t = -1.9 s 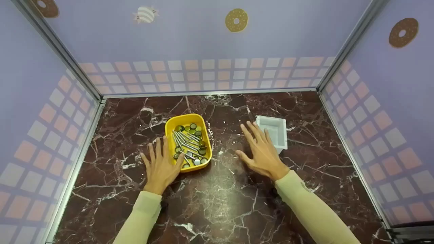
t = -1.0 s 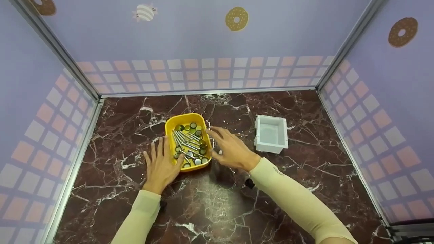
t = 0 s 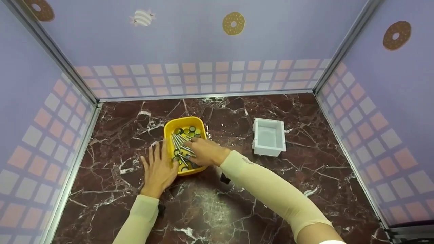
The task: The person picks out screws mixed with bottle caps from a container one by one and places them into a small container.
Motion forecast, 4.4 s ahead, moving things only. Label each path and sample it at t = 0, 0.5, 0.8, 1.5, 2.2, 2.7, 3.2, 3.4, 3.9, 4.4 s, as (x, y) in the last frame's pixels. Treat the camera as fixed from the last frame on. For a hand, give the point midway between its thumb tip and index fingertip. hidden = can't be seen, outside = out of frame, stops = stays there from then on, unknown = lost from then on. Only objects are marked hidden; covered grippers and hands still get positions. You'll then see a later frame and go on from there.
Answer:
silver metal screw: hidden hidden hidden hidden hidden (196, 146) (206, 138) (211, 137) (237, 129) (256, 127)
right hand: (184, 148) (181, 153) (181, 156) (183, 156) (184, 153) (192, 148) (202, 141) (208, 135) (232, 128) (252, 125)

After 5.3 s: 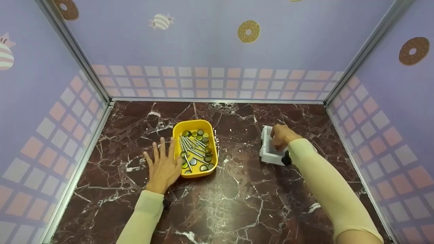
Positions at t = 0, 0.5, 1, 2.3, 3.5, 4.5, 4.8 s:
right hand: (272, 138) (267, 131) (238, 129) (186, 138) (188, 147) (194, 145) (192, 145)

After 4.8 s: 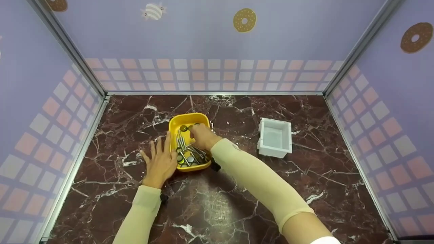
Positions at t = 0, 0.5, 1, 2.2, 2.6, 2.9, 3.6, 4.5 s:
silver metal screw: hidden hidden (188, 142) (201, 136) (209, 132) (214, 131) (232, 127) (261, 127)
right hand: (189, 139) (190, 138) (186, 139) (196, 137) (204, 134) (211, 131) (228, 127) (255, 125)

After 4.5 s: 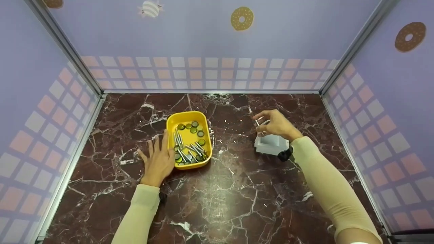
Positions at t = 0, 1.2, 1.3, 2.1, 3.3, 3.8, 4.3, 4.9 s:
silver metal screw: (258, 125) (271, 130) (270, 131) hidden (263, 135) stops
right hand: (252, 123) (266, 127) (266, 126) (266, 118) (217, 123) (198, 131) (190, 140) (191, 147)

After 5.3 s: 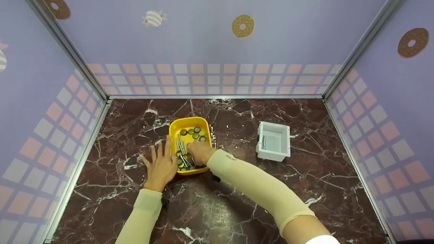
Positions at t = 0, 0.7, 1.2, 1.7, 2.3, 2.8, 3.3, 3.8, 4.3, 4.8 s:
silver metal screw: hidden hidden (194, 151) (195, 151) (200, 151) (210, 151) (225, 146) (239, 140) (256, 136) (270, 134)
right hand: (192, 153) (190, 149) (192, 147) (192, 148) (193, 149) (202, 147) (217, 140) (232, 134) (249, 129) (263, 128)

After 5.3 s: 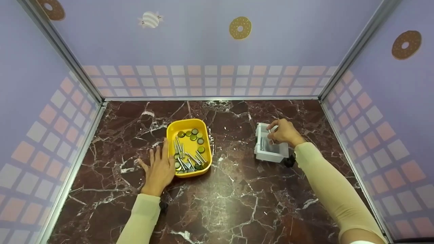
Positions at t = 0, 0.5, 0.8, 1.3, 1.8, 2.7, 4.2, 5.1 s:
right hand: (265, 132) (266, 132) (266, 132) (265, 129) (257, 125) (213, 138) (187, 154) (191, 156)

